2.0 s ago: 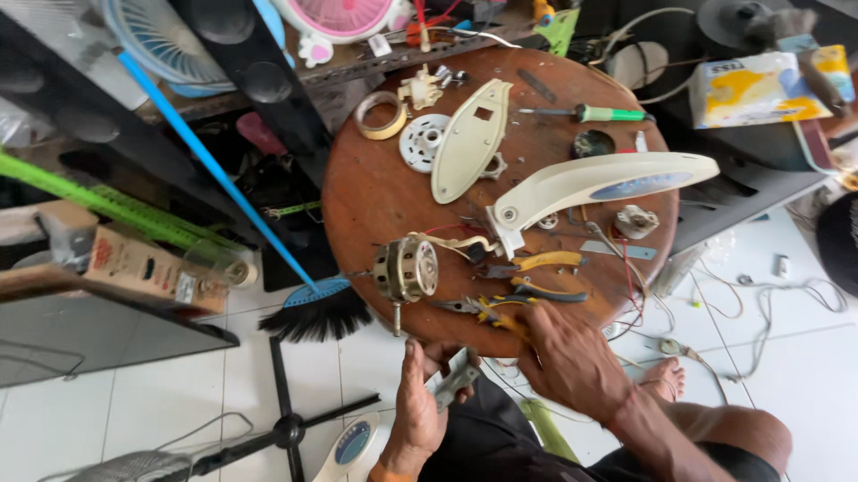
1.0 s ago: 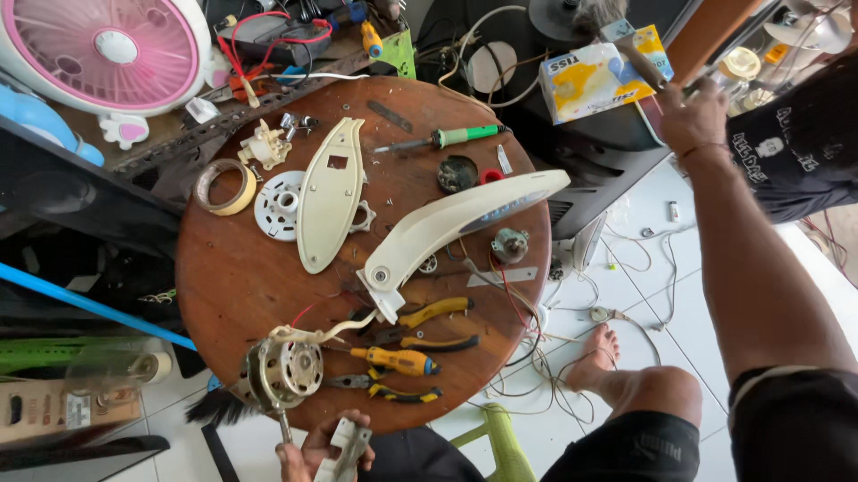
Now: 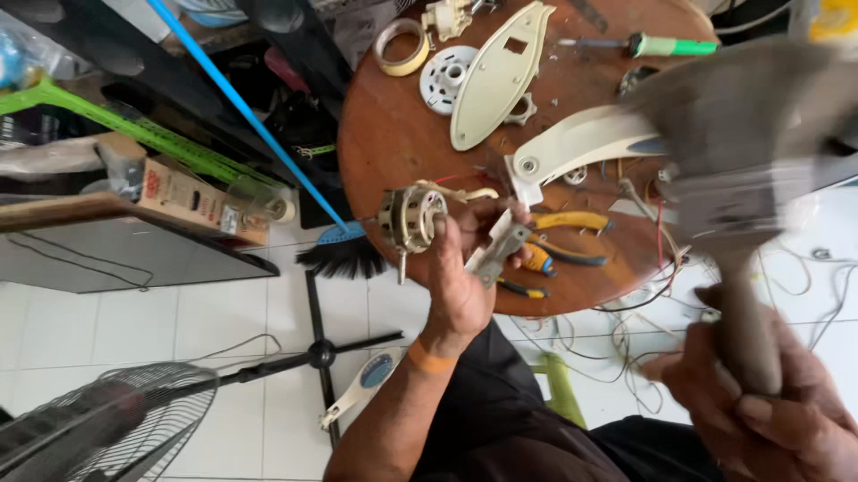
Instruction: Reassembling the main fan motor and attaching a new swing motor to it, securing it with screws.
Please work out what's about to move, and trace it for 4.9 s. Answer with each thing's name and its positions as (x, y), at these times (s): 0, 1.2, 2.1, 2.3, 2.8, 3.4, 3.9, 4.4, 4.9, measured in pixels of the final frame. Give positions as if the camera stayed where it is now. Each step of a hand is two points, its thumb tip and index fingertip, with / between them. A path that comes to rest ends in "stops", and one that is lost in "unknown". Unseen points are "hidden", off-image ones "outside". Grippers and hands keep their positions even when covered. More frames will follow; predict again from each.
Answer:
grey metal mounting bracket: (497, 248) (619, 336) (623, 344) (619, 334) (602, 327) (599, 355) (619, 363) (584, 331) (594, 329)
dusty paintbrush: (735, 214) (710, 441) (813, 419) (741, 450) (757, 443) (744, 433) (683, 445) (776, 432) (696, 405)
left hand: (439, 222)/(514, 219) (553, 316)/(651, 315) (545, 302)/(646, 318) (539, 298)/(650, 308) (521, 283)/(633, 316) (565, 274)/(624, 349) (579, 283)/(643, 366) (527, 257)/(613, 304) (520, 322)/(611, 314)
right hand: (744, 409)/(713, 300) (681, 458)/(703, 410) (761, 460)/(769, 406) (704, 473)/(719, 425) (719, 460)/(733, 422) (766, 478)/(748, 421) outside/(711, 422) (768, 478)/(767, 432) (667, 451)/(671, 406)

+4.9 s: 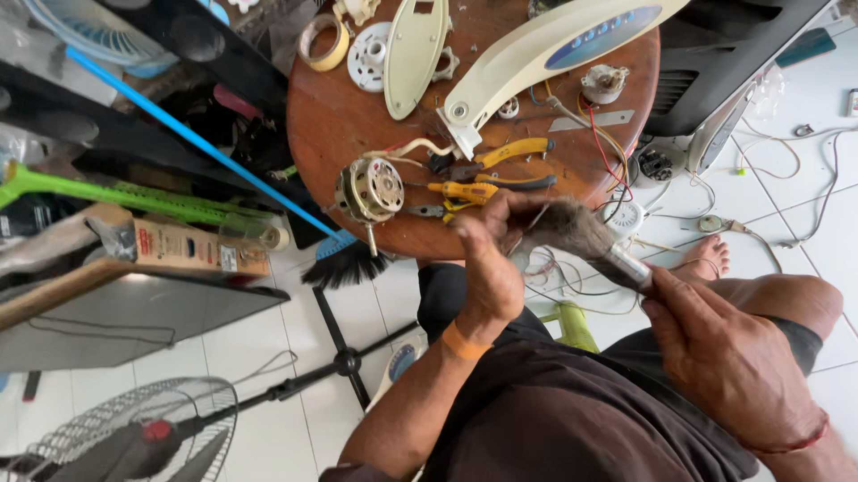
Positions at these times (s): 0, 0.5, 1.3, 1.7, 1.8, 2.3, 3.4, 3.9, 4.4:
grey metal mounting bracket: (527, 229) (531, 248) (579, 247) (527, 231) (519, 221) (472, 233) (490, 331) (499, 329) (507, 328)
dusty paintbrush: (614, 257) (750, 219) (638, 188) (662, 219) (650, 253) (594, 272) (802, 58) outside hidden
left hand: (451, 237)/(547, 215) (449, 222)/(548, 210) (579, 252)/(585, 240) (515, 223)/(534, 235) (498, 216)/(513, 212) (442, 187)/(511, 176) (502, 339)/(503, 321) unknown
right hand: (641, 331)/(634, 288) (732, 275)/(707, 268) (614, 264)/(612, 265) (666, 275)/(658, 286) (666, 297)/(663, 290) (621, 313)/(611, 305) (848, 119)/(846, 88) outside unknown

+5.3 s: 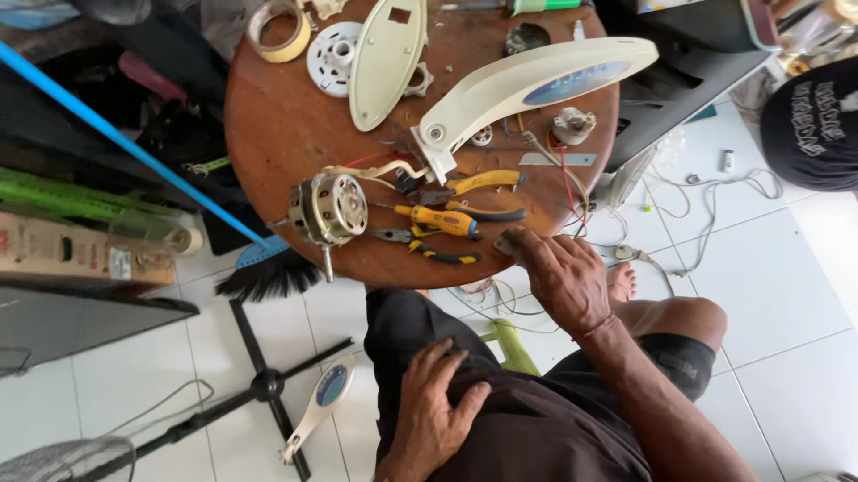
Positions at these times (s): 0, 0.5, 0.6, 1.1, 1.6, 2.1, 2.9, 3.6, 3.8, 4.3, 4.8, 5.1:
grey metal mounting bracket: (507, 244) (495, 307) (500, 332) (439, 310) (419, 262) stops
dusty paintbrush: hidden hidden hidden hidden hidden hidden outside (655, 130) (623, 190) (546, 332) (573, 326) (656, 312)
small round swing motor: (572, 126) (572, 126) (572, 126) (572, 126) (590, 127) (627, 184) (509, 315) (454, 248) (456, 227) (471, 288) (479, 301) (504, 305)
left hand: (479, 385)/(462, 353) (514, 382)/(474, 305) (521, 383)/(492, 310) (468, 330)/(418, 273) (447, 270)/(420, 227) (459, 298)/(408, 238) (474, 288)/(517, 288) (407, 235)/(451, 223) (414, 230)/(436, 204) (438, 271)/(477, 254) (429, 273)/(482, 267) (472, 286)/(506, 281)
right hand: (526, 251)/(521, 236) (512, 310)/(512, 280) (501, 338)/(496, 308) (580, 174)/(597, 139) (581, 146)/(592, 120) (618, 206)/(639, 179) outside (755, 106)/(755, 79) (697, 283)/(692, 213) (571, 363)/(566, 327) (588, 371)/(593, 349) (667, 361)/(668, 350)

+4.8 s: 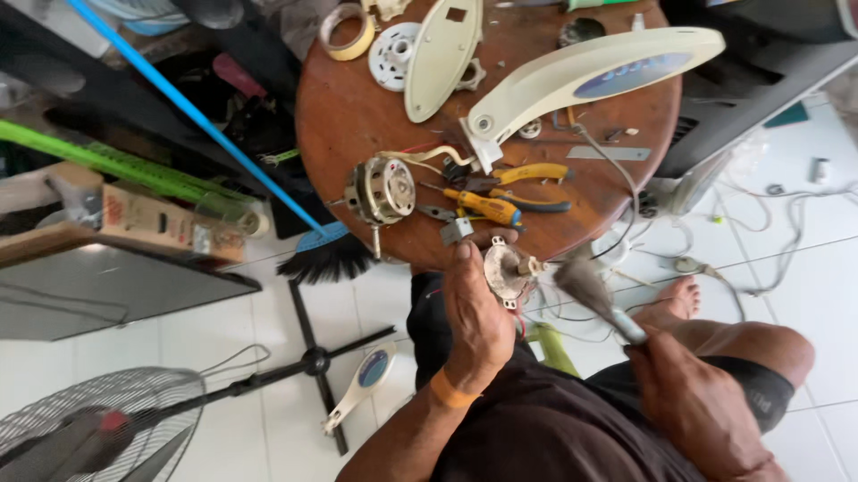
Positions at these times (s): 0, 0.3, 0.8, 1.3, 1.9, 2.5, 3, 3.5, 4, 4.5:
dusty paintbrush: (613, 313) (702, 299) (676, 320) (734, 276) (590, 320) (654, 290) (635, 319) (661, 323) (693, 337) (673, 276)
small round swing motor: (509, 270) (532, 272) (540, 284) (544, 267) (518, 263) (514, 267) (538, 275) (531, 262) (541, 286) (499, 283)
left hand: (463, 242)/(516, 240) (503, 254)/(537, 252) (512, 253)/(551, 264) (510, 238)/(547, 252) (480, 243)/(519, 242) (481, 226)/(532, 251) (513, 233)/(558, 258) (507, 238)/(521, 240) (508, 247)/(548, 266) (476, 241)/(516, 251)
right hand: (626, 359)/(634, 338) (711, 349)/(715, 340) (707, 334)/(687, 285) (748, 316)/(752, 296) (630, 369)/(643, 336) (650, 339)/(676, 341) (650, 345)/(663, 338) (667, 358)/(676, 338) (698, 367)/(699, 321) (709, 302)/(709, 293)

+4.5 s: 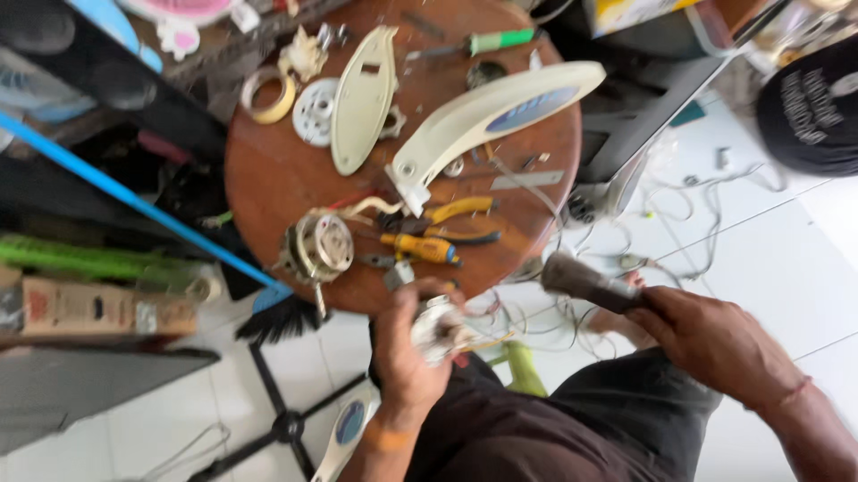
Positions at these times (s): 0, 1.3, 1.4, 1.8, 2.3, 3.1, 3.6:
grey metal mounting bracket: (399, 277) (399, 277) (399, 277) (399, 277) (399, 277) (399, 277) (412, 290)
small round swing motor: (437, 328) (501, 345) (501, 348) (461, 350) (425, 337) (487, 323) (499, 352)
left hand: (410, 291)/(450, 294) (498, 331)/(508, 329) (493, 329)/(505, 328) (458, 378)/(455, 316) (442, 372)/(415, 311) (405, 337)/(373, 295) (430, 307)/(394, 264)

